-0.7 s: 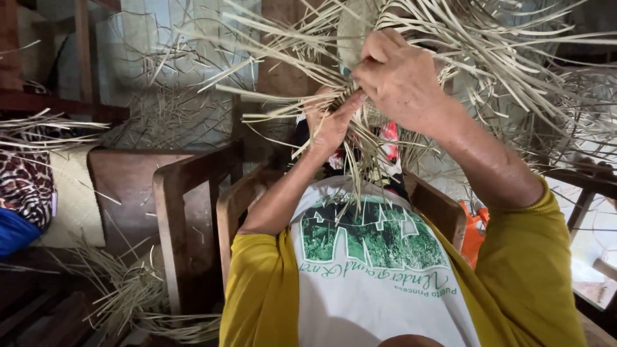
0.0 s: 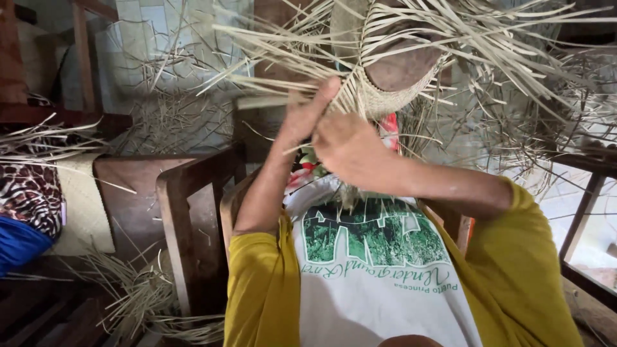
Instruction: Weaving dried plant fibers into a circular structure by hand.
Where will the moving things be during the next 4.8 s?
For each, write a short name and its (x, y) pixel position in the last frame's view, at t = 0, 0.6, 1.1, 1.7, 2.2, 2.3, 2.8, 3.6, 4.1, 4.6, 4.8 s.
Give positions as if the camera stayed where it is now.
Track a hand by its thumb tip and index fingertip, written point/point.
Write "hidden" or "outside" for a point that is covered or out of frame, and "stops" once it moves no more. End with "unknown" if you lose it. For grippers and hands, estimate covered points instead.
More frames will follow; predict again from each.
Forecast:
partly woven straw basket with loose fiber strands: (371, 67) (355, 74) (353, 73) (350, 67) stops
left hand: (342, 96)/(336, 86) (322, 111)/(325, 106) (322, 108)/(324, 104) (323, 109)/(319, 111) (302, 98)/(304, 105) (303, 100)/(307, 109) (318, 105)/(323, 102) (323, 103)/(322, 95) (323, 99)/(324, 98) (321, 98)/(322, 95) (312, 104)/(319, 105)
right hand: (324, 137)/(326, 139) (370, 96)/(365, 109) (360, 93)/(350, 105) (316, 113)/(310, 105) (312, 97)/(323, 107) (313, 95)/(320, 108) (339, 115)/(324, 110) (314, 93)/(317, 100) (327, 91)/(326, 91) (330, 97)/(323, 97) (310, 98)/(316, 96)

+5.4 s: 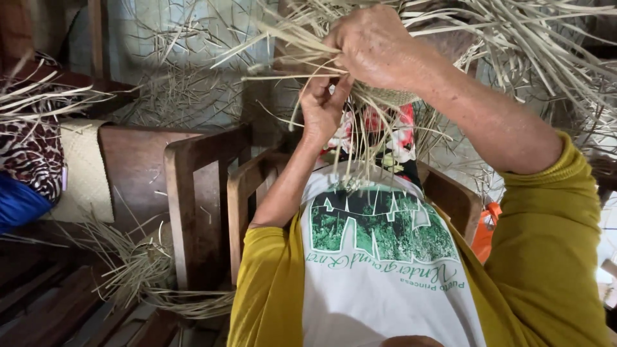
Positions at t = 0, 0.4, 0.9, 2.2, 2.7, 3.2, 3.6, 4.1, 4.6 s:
left hand: (344, 75)/(342, 63) (350, 74)/(344, 86) (355, 77)/(353, 71) (346, 86)/(342, 83) (356, 78)/(345, 86) (358, 68)/(359, 66) (358, 72)/(358, 67) (357, 70)/(352, 55) (362, 67)/(360, 73)
right hand: (342, 49)/(351, 63) (369, 92)/(356, 85) (368, 73)/(369, 73) (346, 56)/(350, 67) (347, 60)/(352, 64) (363, 69)/(354, 72) (365, 55)/(354, 64) (351, 46)/(357, 56) (366, 83)/(367, 75)

